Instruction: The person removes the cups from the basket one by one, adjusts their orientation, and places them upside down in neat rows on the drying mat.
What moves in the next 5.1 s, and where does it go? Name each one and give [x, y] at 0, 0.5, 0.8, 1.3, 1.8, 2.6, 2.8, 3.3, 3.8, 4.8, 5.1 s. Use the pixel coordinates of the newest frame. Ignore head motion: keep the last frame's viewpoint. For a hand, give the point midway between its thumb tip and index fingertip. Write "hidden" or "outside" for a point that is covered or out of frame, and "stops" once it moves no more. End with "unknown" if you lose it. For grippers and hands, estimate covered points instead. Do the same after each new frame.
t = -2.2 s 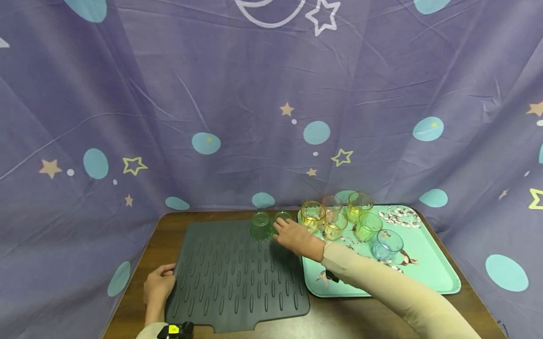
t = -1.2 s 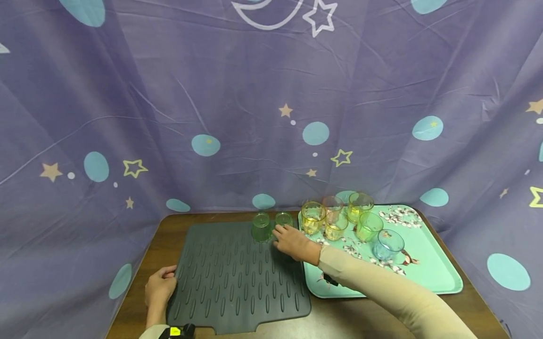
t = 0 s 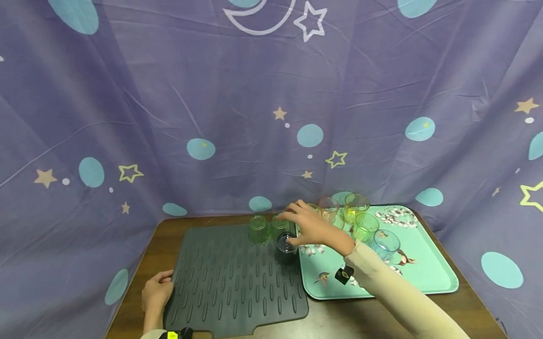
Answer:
right hand: [276, 231] [305, 212] [320, 212] [329, 218] [331, 224] [329, 226] [329, 227] [328, 227] [328, 229] [328, 230] [324, 224]

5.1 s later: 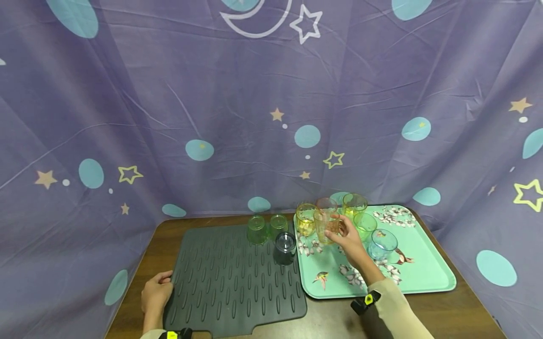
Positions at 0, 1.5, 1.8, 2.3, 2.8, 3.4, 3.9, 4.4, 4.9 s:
pale amber glass cup: [327, 226] [272, 219] [263, 224] [258, 231] [255, 239] hidden hidden hidden hidden
right hand: [322, 224] [264, 220] [260, 223] [253, 229] [245, 238] [243, 249] [246, 255] stops

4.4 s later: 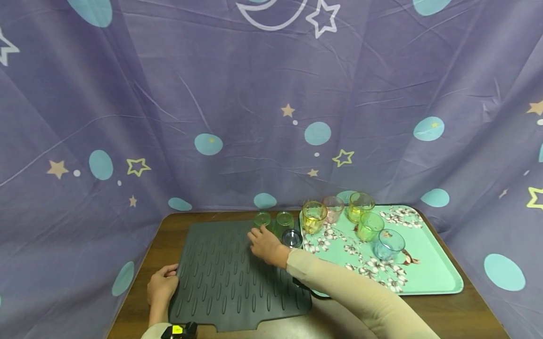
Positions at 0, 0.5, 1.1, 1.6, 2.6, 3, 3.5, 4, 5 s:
right hand: [253, 253] [253, 253] [253, 252] [259, 235] [359, 212] [376, 221] [387, 233] [390, 242] [383, 245]

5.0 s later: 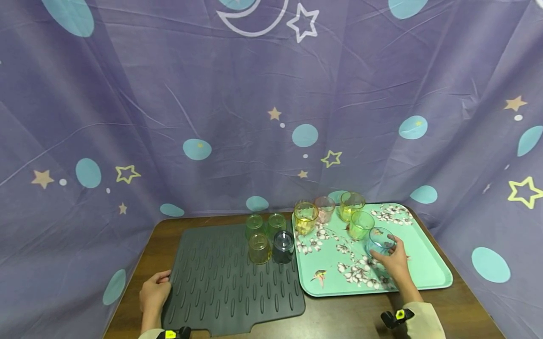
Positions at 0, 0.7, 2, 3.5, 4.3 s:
blue glass cup: [380, 243] [380, 244] [323, 198] [232, 208] [226, 211]
right hand: [374, 243] [373, 244] [318, 199] [224, 207] [210, 218]

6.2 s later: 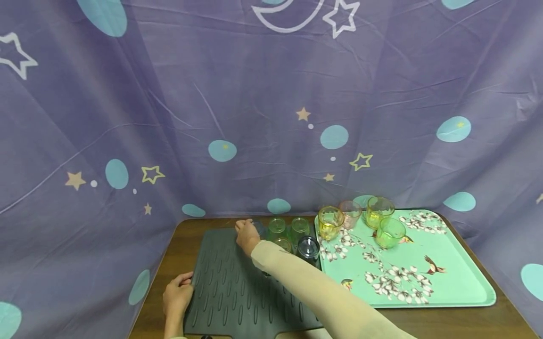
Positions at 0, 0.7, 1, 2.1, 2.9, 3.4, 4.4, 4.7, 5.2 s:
light green glass cup: [389, 233] [389, 233] [389, 233] [389, 233] [389, 233] [391, 234] [383, 211] [367, 203] [324, 192]
right hand: [242, 240] [227, 237] [237, 226] [394, 217] [390, 228] [386, 231] [377, 212] [359, 203] [314, 194]

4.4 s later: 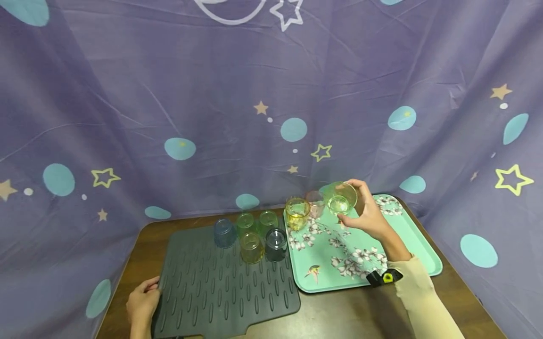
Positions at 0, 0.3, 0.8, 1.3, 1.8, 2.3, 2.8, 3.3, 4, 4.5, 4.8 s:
light green glass cup: [339, 199] [324, 192] [282, 185] [242, 193] [216, 205] [196, 220] [193, 230] [200, 228] [200, 231] [199, 236] [198, 239]
right hand: [336, 200] [318, 193] [273, 187] [233, 194] [207, 207] [191, 221] [183, 236] [189, 245] [189, 250] [182, 246] [183, 237]

